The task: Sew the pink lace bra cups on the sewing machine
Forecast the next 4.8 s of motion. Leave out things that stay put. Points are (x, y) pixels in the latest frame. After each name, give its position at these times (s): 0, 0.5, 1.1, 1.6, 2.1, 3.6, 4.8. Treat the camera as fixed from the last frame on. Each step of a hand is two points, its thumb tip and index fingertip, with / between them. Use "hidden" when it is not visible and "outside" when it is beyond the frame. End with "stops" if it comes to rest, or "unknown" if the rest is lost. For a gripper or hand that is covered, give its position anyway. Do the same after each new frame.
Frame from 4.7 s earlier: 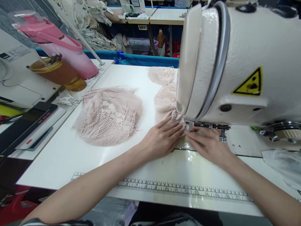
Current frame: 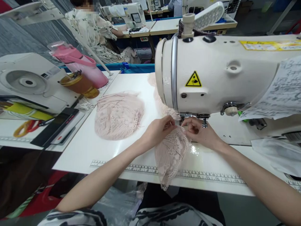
pink lace bra cup: (171, 153) (174, 148) (169, 140) (169, 140) (168, 139) (169, 125) (168, 124)
left hand: (176, 126)/(173, 127) (180, 133)/(183, 125) (175, 130)/(180, 123) (176, 130)/(182, 123) (177, 131)/(183, 124) (174, 133)/(181, 126) (173, 134)/(180, 124)
right hand: (185, 132)/(183, 128) (191, 128)/(184, 126) (188, 130)/(180, 123) (189, 131)/(181, 125) (191, 128)/(184, 126) (185, 133)/(180, 136) (188, 131)/(181, 133)

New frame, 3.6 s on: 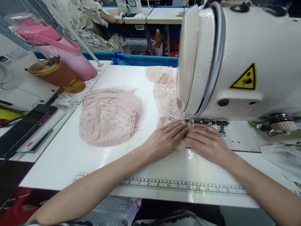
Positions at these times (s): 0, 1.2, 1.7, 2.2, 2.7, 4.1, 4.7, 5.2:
pink lace bra cup: (174, 129) (172, 128) (172, 128) (172, 127) (173, 126) (170, 124) stops
right hand: (193, 139)/(186, 142) (195, 137)/(187, 139) (196, 136)/(190, 136) (200, 131)/(194, 135) unknown

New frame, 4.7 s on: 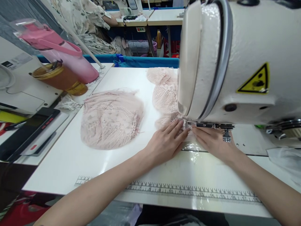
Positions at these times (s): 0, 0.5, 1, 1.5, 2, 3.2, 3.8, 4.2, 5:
left hand: (185, 141)/(188, 130) (183, 139)/(188, 134) (180, 136)/(184, 134) (180, 139)/(178, 144) (183, 149)/(191, 132) (183, 145)/(190, 129) (183, 143)/(191, 130) (185, 143)/(191, 133) (181, 137)/(184, 134)
right hand: (196, 133)/(193, 133) (197, 132)/(193, 133) (197, 135)/(189, 135) (190, 150)/(187, 148) (191, 150)/(186, 152) (194, 144)/(189, 148) (195, 139)/(195, 140) (196, 136)/(196, 138) (193, 139)/(188, 140)

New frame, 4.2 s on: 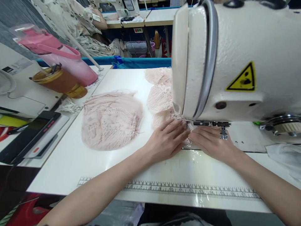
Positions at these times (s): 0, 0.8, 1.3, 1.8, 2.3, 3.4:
left hand: (184, 141)/(190, 131) (180, 136)/(182, 133) (181, 137)/(186, 129) (183, 140)/(189, 131) (184, 139)/(189, 128) (181, 138)/(185, 124)
right hand: (195, 135)/(195, 137) (192, 138)/(187, 139) (196, 134)/(190, 136) (195, 131)/(190, 129) (197, 129)/(191, 127) (191, 134)/(185, 126)

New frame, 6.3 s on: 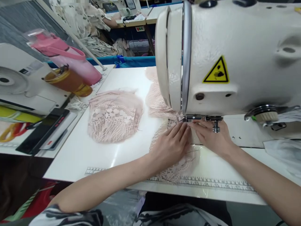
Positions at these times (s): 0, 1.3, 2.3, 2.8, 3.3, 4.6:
pink lace bra cup: (173, 153) (171, 144) (172, 133) (170, 129) stops
left hand: (191, 143)/(191, 130) (185, 134)/(188, 123) (167, 148)/(169, 144) (181, 139)/(176, 146) (180, 143)/(182, 140) (183, 141)/(185, 136)

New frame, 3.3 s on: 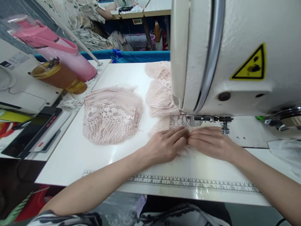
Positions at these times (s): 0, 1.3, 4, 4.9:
pink lace bra cup: (173, 130) (174, 131) (171, 121) (168, 119)
left hand: (184, 145)/(185, 141) (187, 143)/(188, 137) (180, 132)/(182, 129) (180, 132)/(185, 123)
right hand: (195, 141)/(188, 144) (197, 134)/(195, 136) (190, 132)/(187, 133) (192, 131)/(189, 133)

